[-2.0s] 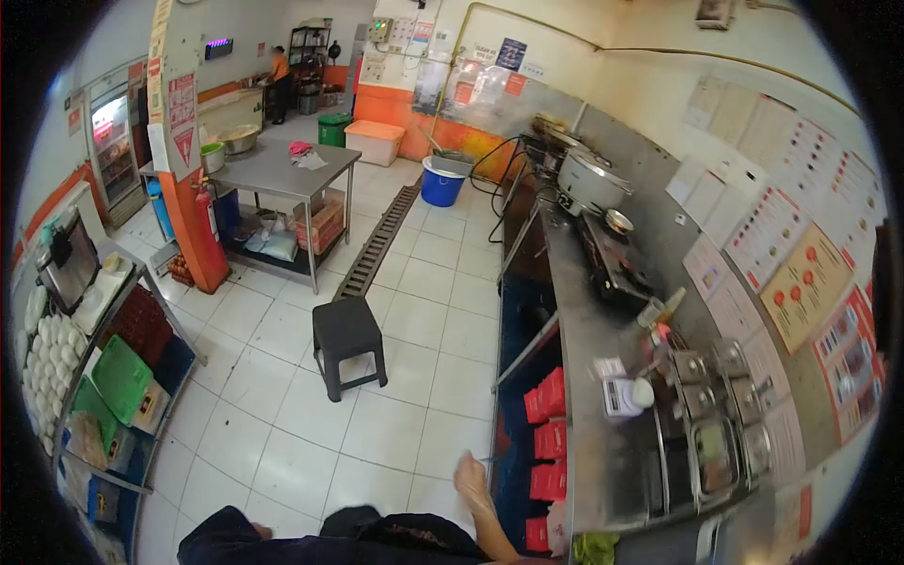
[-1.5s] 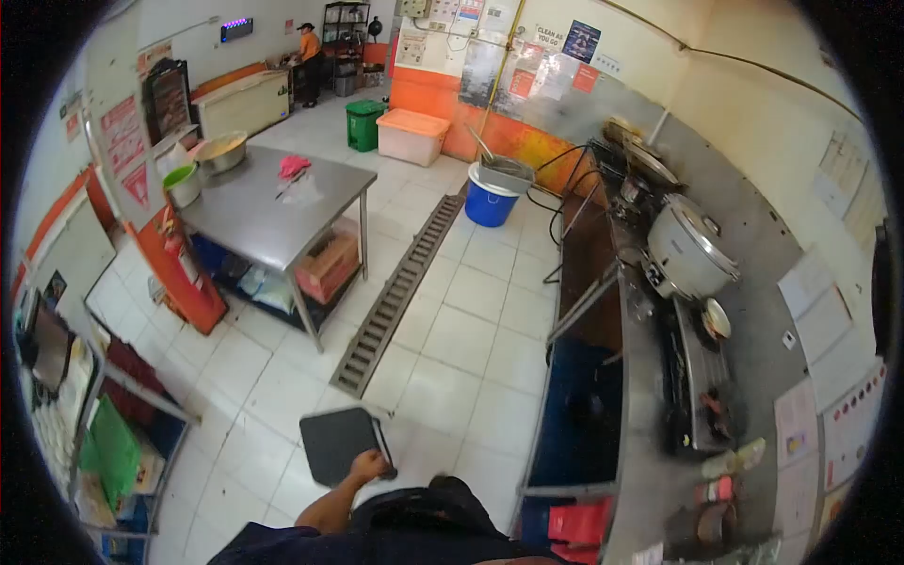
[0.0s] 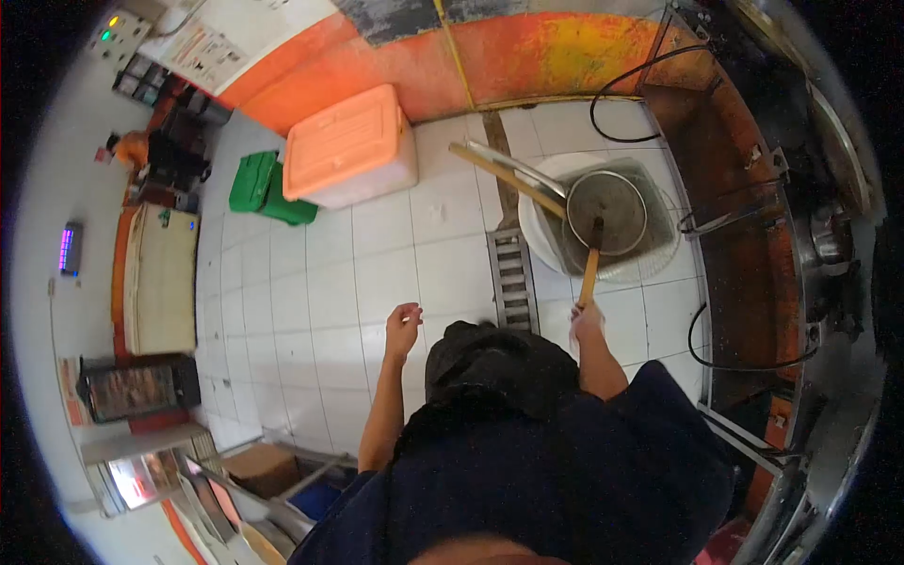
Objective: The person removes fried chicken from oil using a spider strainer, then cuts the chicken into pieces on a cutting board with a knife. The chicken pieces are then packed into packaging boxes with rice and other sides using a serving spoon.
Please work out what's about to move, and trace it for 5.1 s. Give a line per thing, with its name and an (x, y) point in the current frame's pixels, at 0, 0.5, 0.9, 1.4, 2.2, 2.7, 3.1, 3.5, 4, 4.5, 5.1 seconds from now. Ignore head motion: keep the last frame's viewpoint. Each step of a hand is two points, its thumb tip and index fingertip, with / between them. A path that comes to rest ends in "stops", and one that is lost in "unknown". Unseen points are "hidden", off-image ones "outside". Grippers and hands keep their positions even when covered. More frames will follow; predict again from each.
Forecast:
steel-handled mesh spider strainer: (593, 206) (600, 201) (595, 179) (638, 88) hidden (810, 72) (785, 59) (779, 54) (766, 43) (771, 44) (779, 49)
small wooden-handled wire skimmer: (596, 243) (597, 212) (598, 203) (587, 181) hidden hidden hidden hidden hidden hidden hidden
left hand: (421, 304)/(419, 300) (508, 158)/(512, 145) (506, 130)/(503, 128) (517, 33)/(513, 37) (696, 41)/(693, 41) (705, 44)/(702, 43) (680, 28)/(679, 26) (655, 22)/(654, 22) (631, 32)/(630, 32) (606, 30)/(603, 31) (601, 32)/(599, 34)
right hand: (593, 292)/(580, 300) (567, 257)/(554, 255) (511, 211)/(504, 208) (541, 186)/(542, 183) (761, 16)/(766, 28) (782, 22)/(786, 26) (767, 14)/(767, 14) (766, 17)/(765, 19) (763, 16)/(759, 16) (769, 13)/(763, 11) (770, 19)/(766, 17)

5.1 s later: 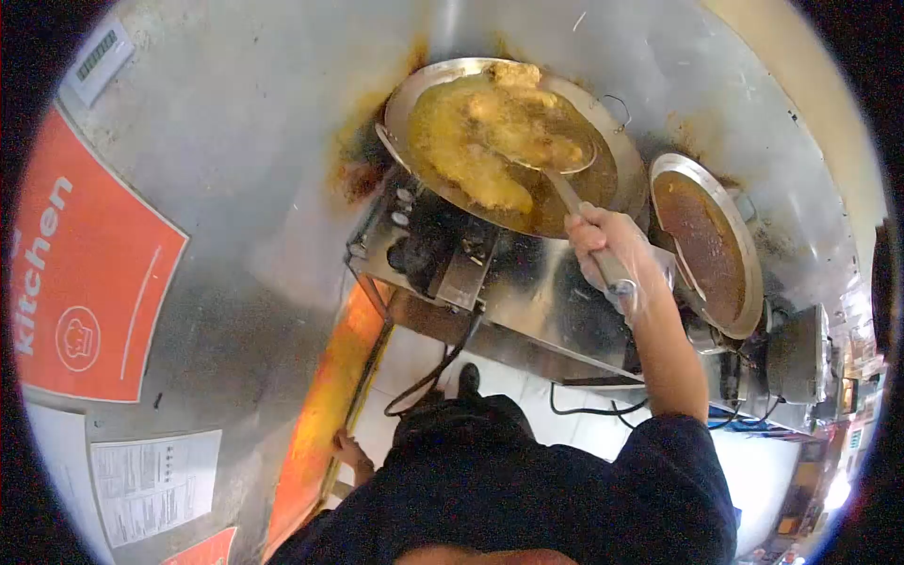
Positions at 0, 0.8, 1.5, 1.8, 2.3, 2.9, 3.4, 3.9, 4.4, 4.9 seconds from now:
steel-handled mesh spider strainer: (544, 153) (544, 142) (545, 147) (548, 154) (586, 81) (564, 137) (605, 21) (571, 101) (549, 149) (670, 64)
large batch of fried chicken: (525, 124) (532, 117) (534, 121) (534, 121) (567, 45) (550, 106) outside (554, 64) (537, 112) (679, 44)
left hand: (339, 432)/(339, 429) (355, 424)/(354, 422) (436, 403)/(438, 393) (542, 292)/(562, 294) (654, 302)/(629, 250) (613, 294)/(610, 253) (695, 232)/(686, 184) (648, 319)/(638, 249) (623, 336)/(606, 283) (600, 228)/(600, 200)
right hand: (585, 208)/(578, 219) (567, 213)/(565, 221) (559, 225)/(565, 242) (566, 242)/(576, 255) (607, 205)/(616, 219) (561, 207)/(561, 216) (631, 126)/(642, 140) (591, 223)/(600, 251) (562, 247)/(581, 281) (550, 170)/(556, 159)

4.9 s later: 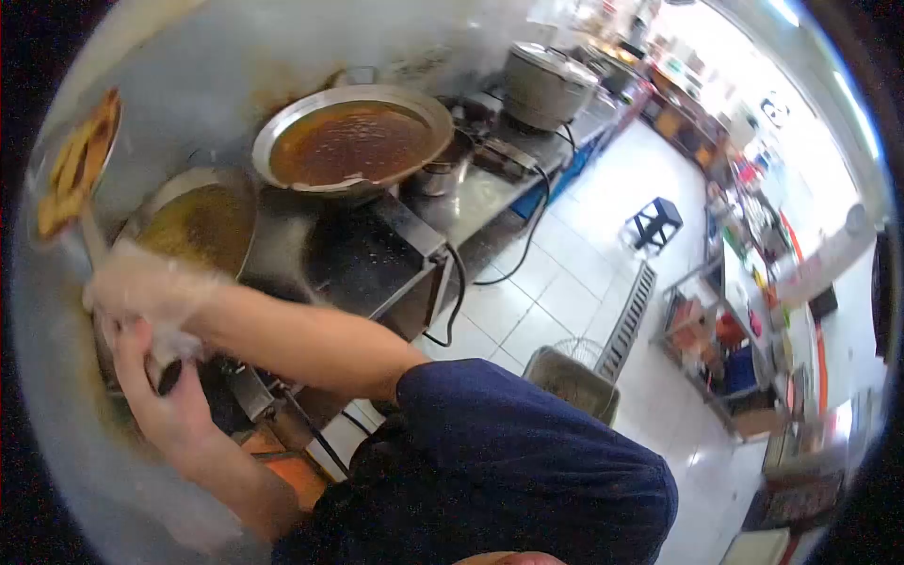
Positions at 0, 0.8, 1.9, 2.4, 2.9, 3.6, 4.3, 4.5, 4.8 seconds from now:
steel-handled mesh spider strainer: (82, 186) (131, 236) (336, 257) (609, 404) (591, 422) (595, 399) (478, 163) (278, 250) (157, 223)
large batch of fried chicken: (78, 165) (121, 213) (240, 190) (599, 383) (576, 402) (557, 401) (557, 401) (557, 401) hidden
left hand: (131, 336)/(133, 310) (167, 373)/(165, 340) (446, 465)/(413, 398) (633, 488)/(633, 489) (538, 474)/(539, 474) (463, 489)/(461, 484) (383, 472)/(381, 466) (360, 466)/(360, 461) (343, 479)/(346, 476)
right hand: (128, 319)/(125, 307) (173, 376)/(166, 361) (400, 435)/(395, 422) (621, 514)/(623, 495) (530, 482)/(552, 476) (563, 479)/(567, 480) (586, 354)/(568, 341) (287, 225)/(307, 231) (215, 228)/(232, 230)

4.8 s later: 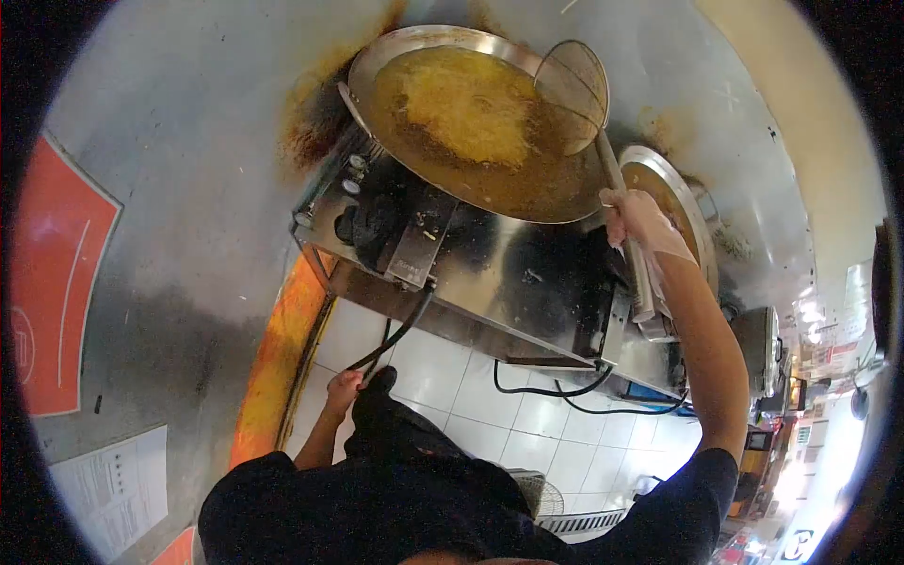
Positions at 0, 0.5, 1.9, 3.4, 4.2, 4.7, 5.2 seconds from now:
steel-handled mesh spider strainer: (581, 113) (517, 144) (464, 105) (534, 100) (586, 8) (520, 83) (550, 121)
medium batch of fried chicken: (466, 107) (466, 107) (434, 93) (509, 72) (511, 59) (513, 50) (523, 79)
left hand: (361, 376)/(363, 376) (336, 378)/(336, 377) (331, 371)/(332, 361) (588, 347)/(577, 278) (659, 243)/(614, 155) (587, 346)/(563, 268) (585, 370)/(565, 290)
right hand: (604, 191)/(613, 214) (556, 218)/(552, 228) (498, 189)/(492, 208) (547, 218)/(548, 233) (578, 86)/(568, 86) (535, 204)/(555, 231) (548, 235)/(548, 245)

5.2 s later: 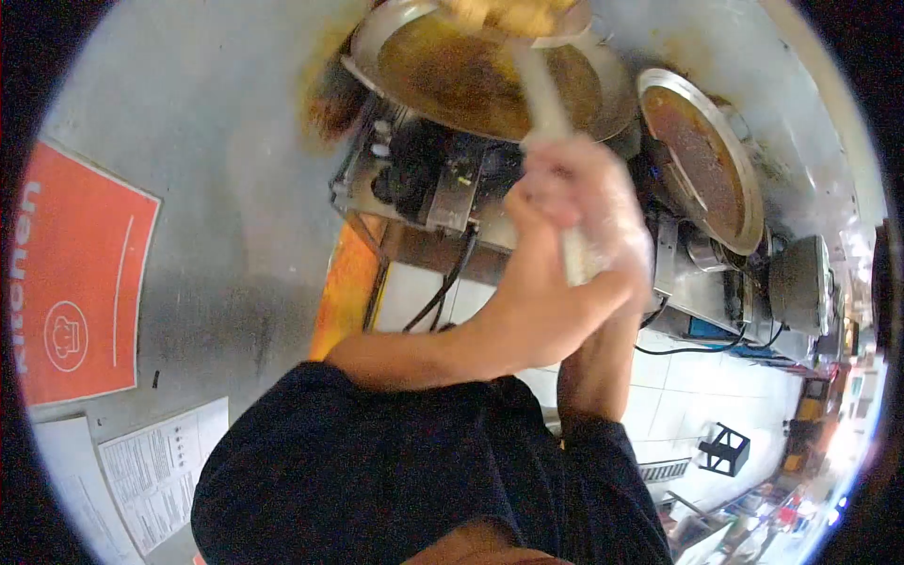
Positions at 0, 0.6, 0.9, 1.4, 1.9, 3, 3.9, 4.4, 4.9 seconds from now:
steel-handled mesh spider strainer: (520, 31) (595, 85) (764, 260) (644, 501) (588, 508) (703, 468) (563, 59) (456, 50) (464, 46)
medium batch of fried chicken: (508, 13) (495, 11) outside (648, 406) (589, 481) (567, 460) stops
small batch of fried chicken: hidden hidden hidden hidden hidden hidden (502, 56) (435, 52) (455, 36)
left hand: (615, 270)/(579, 188) (588, 302)/(585, 223) (624, 447)/(635, 377) (482, 470)/(490, 456) (408, 425)/(405, 419) (394, 386)/(392, 388) (390, 371)/(394, 371) (391, 343)/(394, 344) (397, 371)/(394, 372)
right hand: (546, 132)/(550, 144) (524, 179)/(542, 208) (631, 371)/(639, 382) outside (498, 531)/(511, 535) (596, 526)/(596, 515) (632, 130)/(641, 155) (520, 124)/(523, 143) (498, 133)/(505, 144)

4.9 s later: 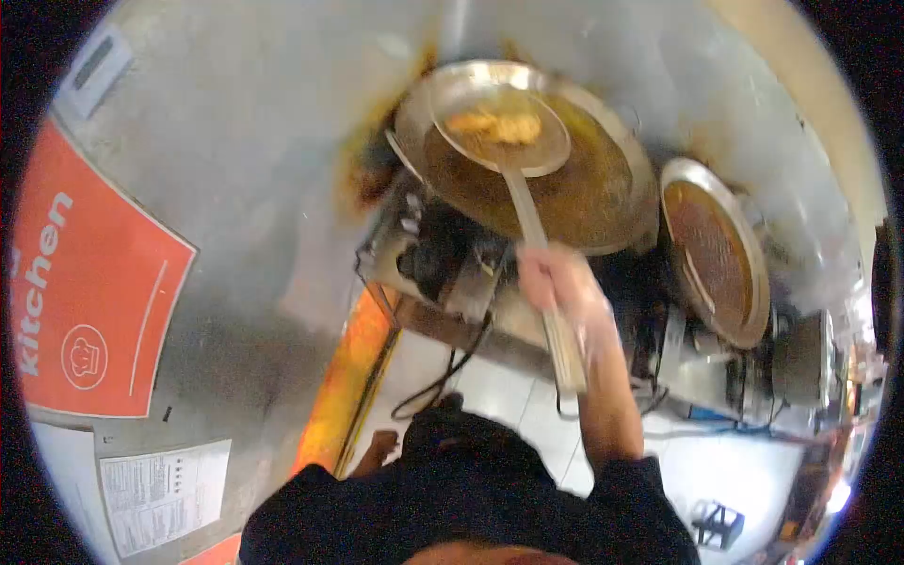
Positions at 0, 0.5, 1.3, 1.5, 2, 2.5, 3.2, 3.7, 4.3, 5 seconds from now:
steel-handled mesh spider strainer: (506, 148) (614, 56) (580, 115) (563, 111) (655, 95) (627, 131) (776, 440) outside outside (537, 537)
small batch of fried chicken: (496, 127) (527, 120) (579, 110) (557, 106) (573, 110) (590, 114) (776, 273) (610, 563) (554, 543) hidden
left hand: (395, 435)/(393, 435) (390, 436)/(391, 438) (380, 423)/(386, 425) (380, 420)/(385, 420) (384, 417)/(388, 417) (378, 411)/(382, 411) (377, 420)/(379, 420) (401, 456)/(402, 454) (394, 477)/(395, 473) (399, 483)/(402, 477)
right hand: (527, 240)/(533, 252) (625, 143)/(617, 145) (625, 241)/(625, 259) (602, 198)/(606, 213) (654, 120)/(654, 136) (599, 240)/(601, 253) (668, 504)/(653, 492) outside outside (468, 555)/(479, 564)

